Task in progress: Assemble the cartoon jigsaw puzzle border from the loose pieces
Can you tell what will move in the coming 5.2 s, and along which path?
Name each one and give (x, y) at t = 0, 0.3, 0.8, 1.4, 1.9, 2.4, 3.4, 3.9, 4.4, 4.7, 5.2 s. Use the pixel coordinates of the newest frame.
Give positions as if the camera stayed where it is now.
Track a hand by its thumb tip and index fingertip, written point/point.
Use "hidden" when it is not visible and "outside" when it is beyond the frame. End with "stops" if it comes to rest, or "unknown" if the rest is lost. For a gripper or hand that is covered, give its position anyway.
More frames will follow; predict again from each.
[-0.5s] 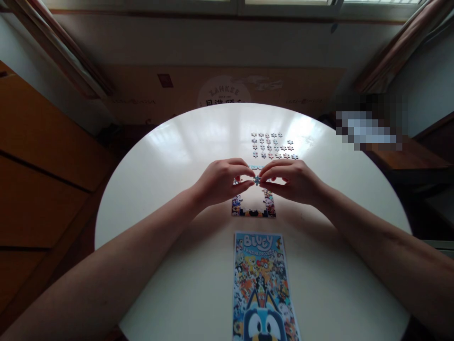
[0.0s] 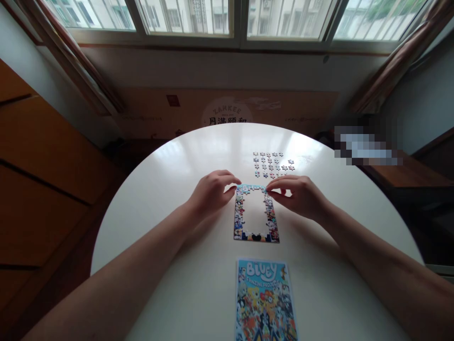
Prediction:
light blue jigsaw piece: (265, 190) (254, 195) (252, 198) (252, 198) (255, 200) (254, 198) (279, 178) (298, 169) (288, 157) (283, 159) (283, 161)
right hand: (271, 193)/(267, 194) (261, 197)/(255, 199) (259, 200)/(254, 202) (259, 199)/(255, 201) (261, 198)/(259, 195) (261, 198)/(259, 193) (284, 182)/(286, 176) (302, 175)/(304, 170) (292, 158)/(290, 155) (286, 160)/(283, 157) (284, 154)/(280, 156)

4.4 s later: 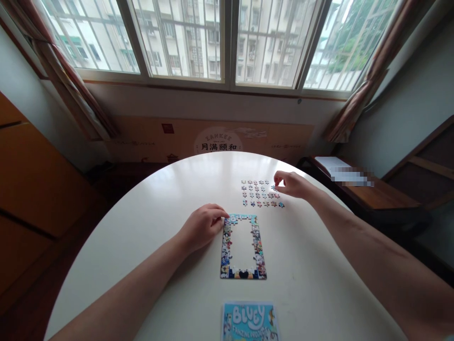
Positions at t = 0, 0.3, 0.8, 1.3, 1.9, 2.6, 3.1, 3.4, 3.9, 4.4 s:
blue and white jigsaw piece: (262, 189) (262, 189) (262, 189) (262, 189) (262, 188) (262, 184) (235, 222) (235, 222) (238, 228) (238, 231)
left hand: (221, 220)/(230, 220) (219, 217)/(230, 219) (218, 216)/(230, 218) (218, 217)/(230, 218) (219, 217)/(230, 218) (222, 216)/(232, 216) (235, 221)/(235, 224) (233, 223)/(234, 228) (236, 228)/(236, 232) (236, 228)/(235, 230)
right hand: (278, 188)/(276, 185) (273, 189)/(270, 186) (271, 184)/(268, 185) (267, 187)/(260, 186) (264, 192)/(263, 189) (262, 184)/(268, 184) (238, 222)/(242, 219) (245, 220)/(243, 217) (247, 228)/(244, 229) (247, 230)/(242, 232)

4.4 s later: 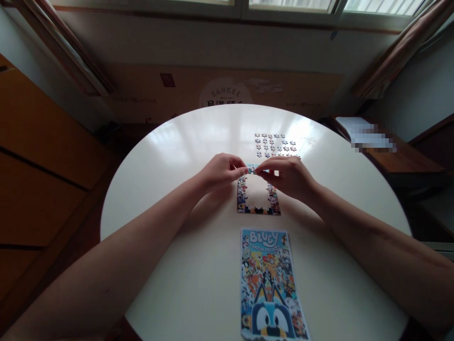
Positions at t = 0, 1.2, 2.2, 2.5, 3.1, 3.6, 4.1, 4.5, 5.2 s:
blue and white jigsaw piece: (252, 170) (248, 169) (243, 172) stops
left hand: (248, 171)/(246, 175) (242, 174)/(244, 172) (240, 179)/(244, 175) (241, 178)/(244, 174) (241, 177)/(247, 177) (241, 178)/(247, 176) (239, 177)/(245, 167) (240, 178)/(250, 174) (234, 173)/(247, 174)
right hand: (259, 173)/(254, 175) (257, 174)/(252, 168) (252, 175)/(246, 178) (252, 176)/(246, 180) (255, 175)/(247, 177) (255, 176)/(247, 178) (255, 174)/(247, 176) (274, 155)/(265, 157) (301, 155)/(296, 154)

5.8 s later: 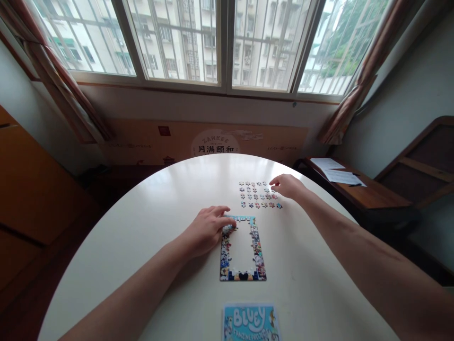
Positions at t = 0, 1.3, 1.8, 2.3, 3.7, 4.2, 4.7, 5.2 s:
light blue jigsaw piece: (267, 190) (267, 184) (242, 220) (239, 221) (241, 227) stops
left hand: (220, 227)/(236, 227) (219, 218)/(233, 220) (238, 222)/(238, 225) (238, 223)/(238, 227) (230, 230)/(240, 231) stops
right hand: (274, 188)/(270, 186) (266, 187)/(268, 186) (242, 219)/(241, 217) (243, 221)/(239, 216) (247, 230)/(243, 231) (245, 231)/(241, 235) (245, 231)/(240, 234) (250, 228)/(244, 231)

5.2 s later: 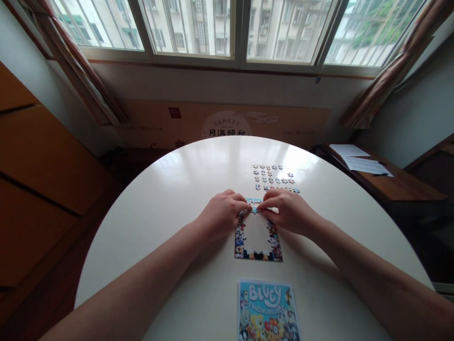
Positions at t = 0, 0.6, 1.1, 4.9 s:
right hand: (263, 209)/(257, 212) (263, 210)/(259, 211) (262, 210)/(260, 211) (313, 167)/(305, 176)

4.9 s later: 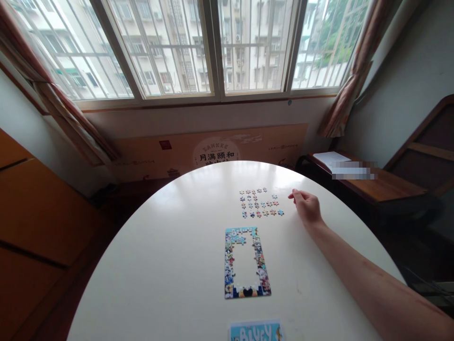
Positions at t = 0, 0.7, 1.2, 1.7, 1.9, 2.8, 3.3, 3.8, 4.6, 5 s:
dark blue patterned jigsaw piece: (250, 206) (250, 206) (250, 206) (251, 207) (250, 205) (247, 242) (245, 240) (247, 241) (254, 241) (251, 250)
right hand: (293, 189)/(289, 198) (295, 189)/(288, 198) (254, 202)/(253, 206) (253, 206)/(254, 206) (251, 207)/(251, 204) (246, 243)/(245, 233) (255, 235)/(251, 228) (251, 248)/(246, 242) (252, 242)/(247, 223) (252, 251)/(247, 212)

